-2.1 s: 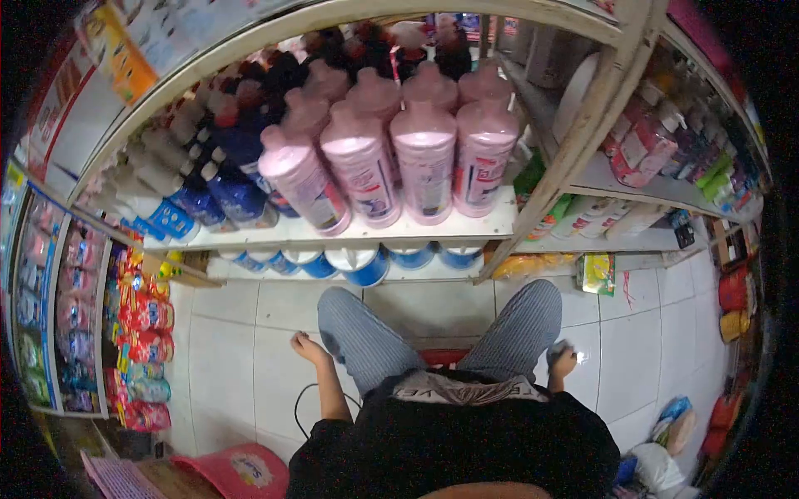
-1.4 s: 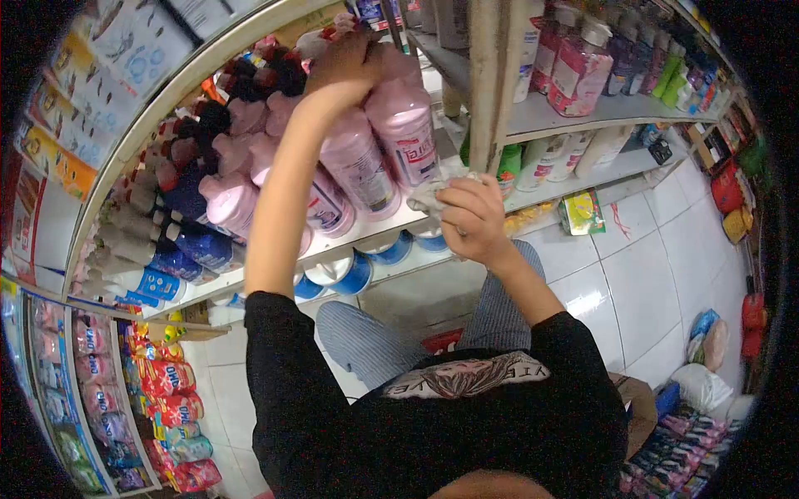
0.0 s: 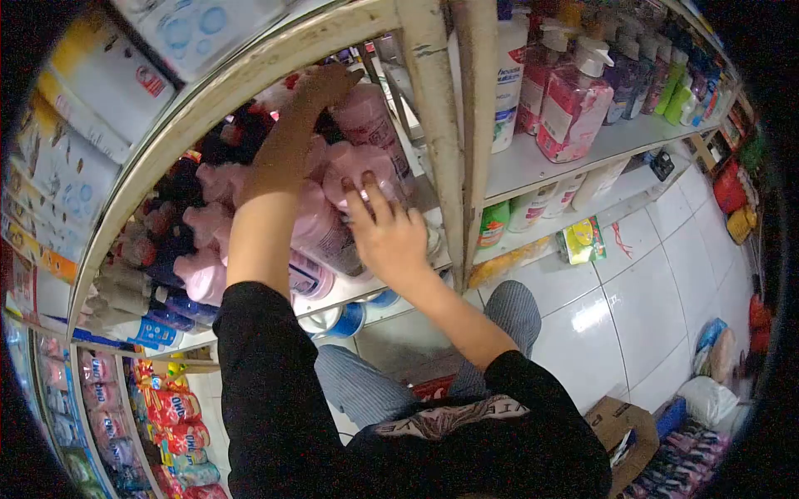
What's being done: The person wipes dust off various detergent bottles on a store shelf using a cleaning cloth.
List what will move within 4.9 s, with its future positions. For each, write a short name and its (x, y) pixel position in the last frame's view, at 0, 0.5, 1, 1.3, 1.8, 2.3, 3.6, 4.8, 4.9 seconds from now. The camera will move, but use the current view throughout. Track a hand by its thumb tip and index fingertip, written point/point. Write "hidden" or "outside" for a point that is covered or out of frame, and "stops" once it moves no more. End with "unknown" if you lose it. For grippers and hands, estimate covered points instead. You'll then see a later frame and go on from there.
grey-white cleaning cloth: hidden hidden (454, 382) (456, 376) (453, 372) (451, 366) (438, 391) (447, 388) (447, 389)
pink detergent bottle: (365, 190) (363, 192) (373, 211) (377, 210) (381, 207) (390, 207) (383, 204) stops
left hand: (351, 73)/(333, 73) (364, 93)/(346, 97) (365, 160)/(338, 123) (365, 163)/(338, 147) (374, 160)/(347, 145) (378, 151)/(354, 139) (305, 133)/(292, 112) (298, 204)/(266, 191) (308, 192)/(279, 184)
right hand: (364, 224)/(352, 186) (360, 239)/(355, 195) (459, 368)/(462, 349) (464, 359)/(467, 345) (460, 357)/(462, 345) (459, 352)/(461, 340) (432, 379)/(434, 365) (442, 373)/(443, 364) (441, 374)/(442, 365)

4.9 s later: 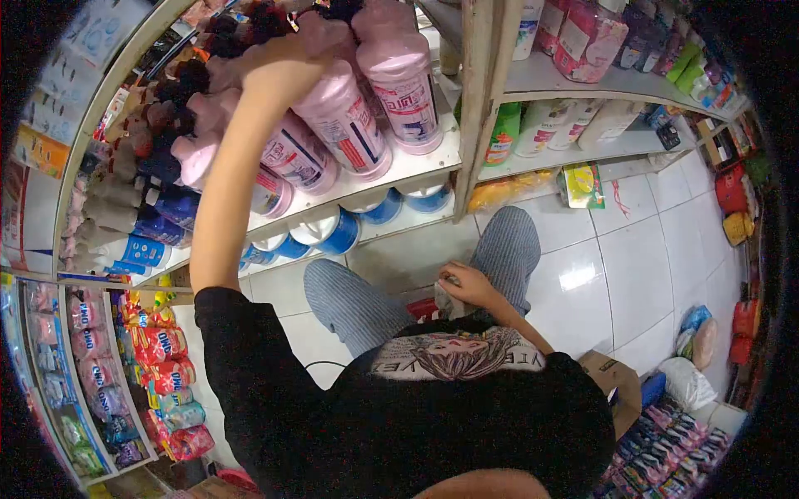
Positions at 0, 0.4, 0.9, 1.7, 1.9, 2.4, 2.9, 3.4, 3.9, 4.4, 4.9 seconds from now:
grey-white cleaning cloth: (448, 301) (450, 300) (448, 300) (447, 295) (448, 296) (448, 296) (450, 298) (446, 296) (445, 299) (443, 292) (409, 213)
left hand: (333, 58)/(301, 56) (328, 54)/(323, 47) (314, 49)/(293, 45) (326, 36)/(306, 37) (343, 61)/(321, 52) (362, 91)/(356, 73) (364, 85)/(359, 79) (362, 95)/(355, 95) (363, 113)/(356, 114) (369, 133)/(362, 133) (362, 164)/(355, 159)
right hand: (443, 284)/(444, 275) (447, 284)/(448, 275) (443, 283)/(445, 275) (445, 278)/(447, 272) (445, 277)/(446, 273) (447, 277)/(448, 272) (448, 279)/(449, 273) (449, 280)/(450, 275) (444, 281)/(443, 276) (431, 265)/(430, 260) (394, 170)/(389, 161)

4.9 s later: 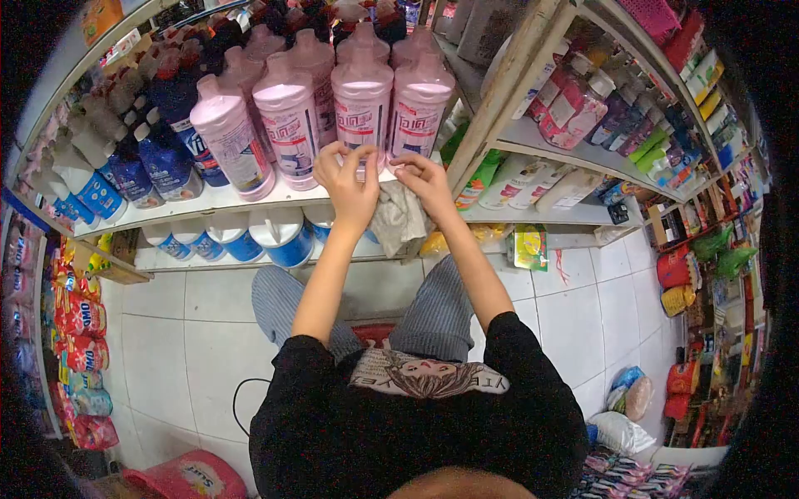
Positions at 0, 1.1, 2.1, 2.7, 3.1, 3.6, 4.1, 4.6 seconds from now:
grey-white cleaning cloth: (398, 218) (399, 294) stops
left hand: (375, 160)/(372, 154) (329, 97)/(320, 90) (329, 87)/(323, 84) (339, 78)/(328, 87) (334, 82)/(325, 95) (334, 83)/(328, 91) (339, 85)/(330, 92) (339, 91)/(333, 95)
right hand: (397, 176)/(393, 169) (410, 265)/(404, 267) (413, 262)/(408, 264) (407, 267)/(402, 268) stops

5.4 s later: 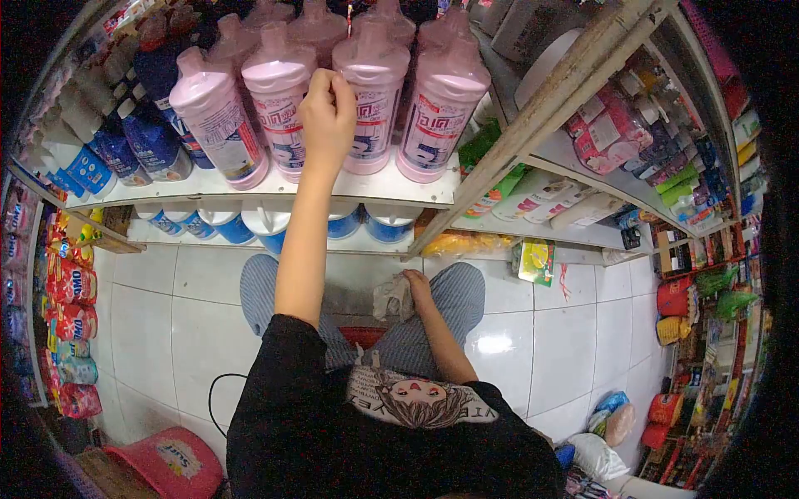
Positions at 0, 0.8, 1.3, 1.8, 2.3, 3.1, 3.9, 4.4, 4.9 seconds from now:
left hand: (340, 79)/(341, 86) (353, 62)/(346, 79) (349, 69)/(350, 85) (352, 72)/(353, 88) (349, 113)/(353, 129) (361, 90)/(354, 66) (357, 105)/(342, 97) (343, 94)/(331, 89) (362, 95)/(345, 86)

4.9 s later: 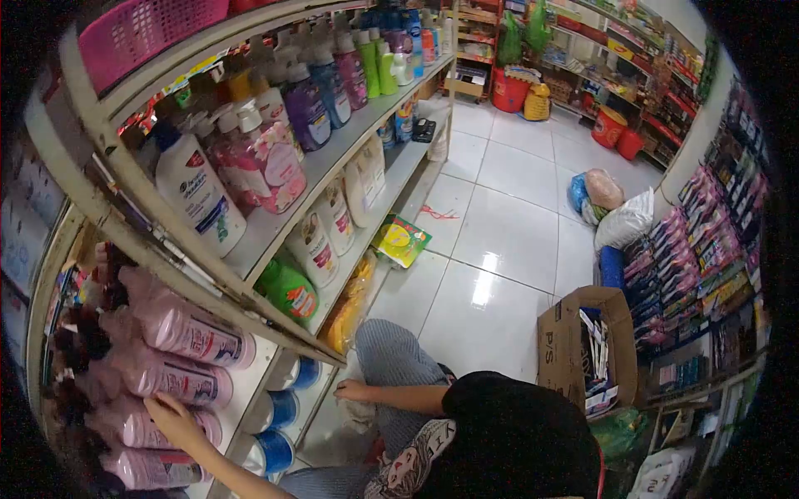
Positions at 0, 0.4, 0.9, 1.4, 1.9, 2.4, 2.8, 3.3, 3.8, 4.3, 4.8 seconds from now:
grey-white cleaning cloth: (355, 402) (355, 410) (353, 410) (355, 409) (353, 414) (322, 425) (309, 434) (309, 432) (309, 432) (317, 425) (309, 434)
pink detergent bottle: (178, 380) (178, 380) (178, 380) (178, 380) (178, 380) (178, 380) (170, 371) (172, 364) (171, 368) (175, 364) (179, 359)
left hand: (158, 393)/(151, 395) (157, 403)/(151, 403) (159, 416)/(149, 401) (125, 444)/(116, 437) (342, 430)/(327, 425) (301, 427)/(311, 414) (291, 442)/(296, 428) (290, 438)/(297, 424) (291, 438)/(299, 424) (299, 434)/(306, 419) (289, 439)/(297, 424)
right hand: (332, 392)/(336, 393) (334, 394)/(334, 396) (334, 393)/(335, 395) (333, 393)/(336, 394) (333, 397)/(335, 399) (251, 445)/(233, 431) (173, 437)/(150, 401) (168, 434)/(150, 397) (165, 426)/(144, 402) (154, 402)/(142, 405) (162, 400)/(154, 399)

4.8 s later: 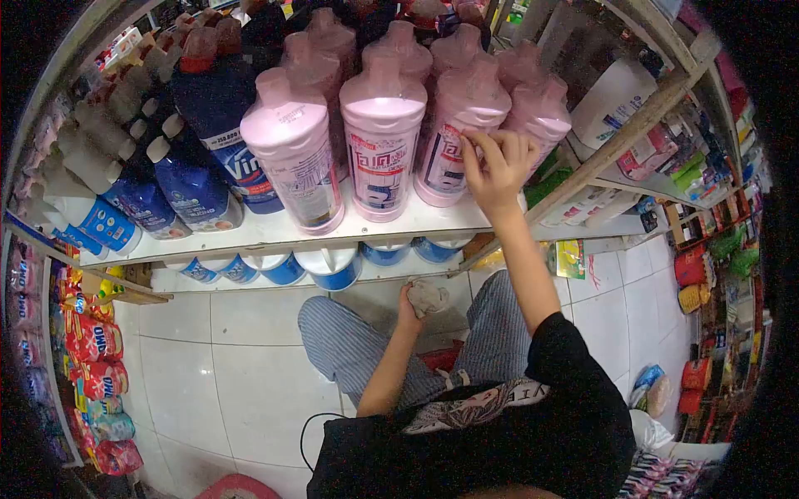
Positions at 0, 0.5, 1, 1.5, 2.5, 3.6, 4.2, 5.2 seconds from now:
grey-white cleaning cloth: (427, 297) (429, 299) (427, 300) (426, 299) (425, 299) (423, 298) (446, 310) (438, 316)
left hand: (409, 282)/(424, 279) (408, 284)/(425, 281) (409, 285)/(424, 282) (409, 284)/(422, 283) (406, 284)/(420, 283) (408, 284)/(423, 285) (498, 287)/(495, 250) (506, 80)/(490, 57)
right hand: (466, 142)/(472, 134) (472, 107)/(494, 97) (478, 104)/(491, 100) (472, 103)/(482, 100) (499, 98)/(493, 78) (464, 295)/(457, 288) (453, 295)/(445, 294) (443, 302)/(436, 299)

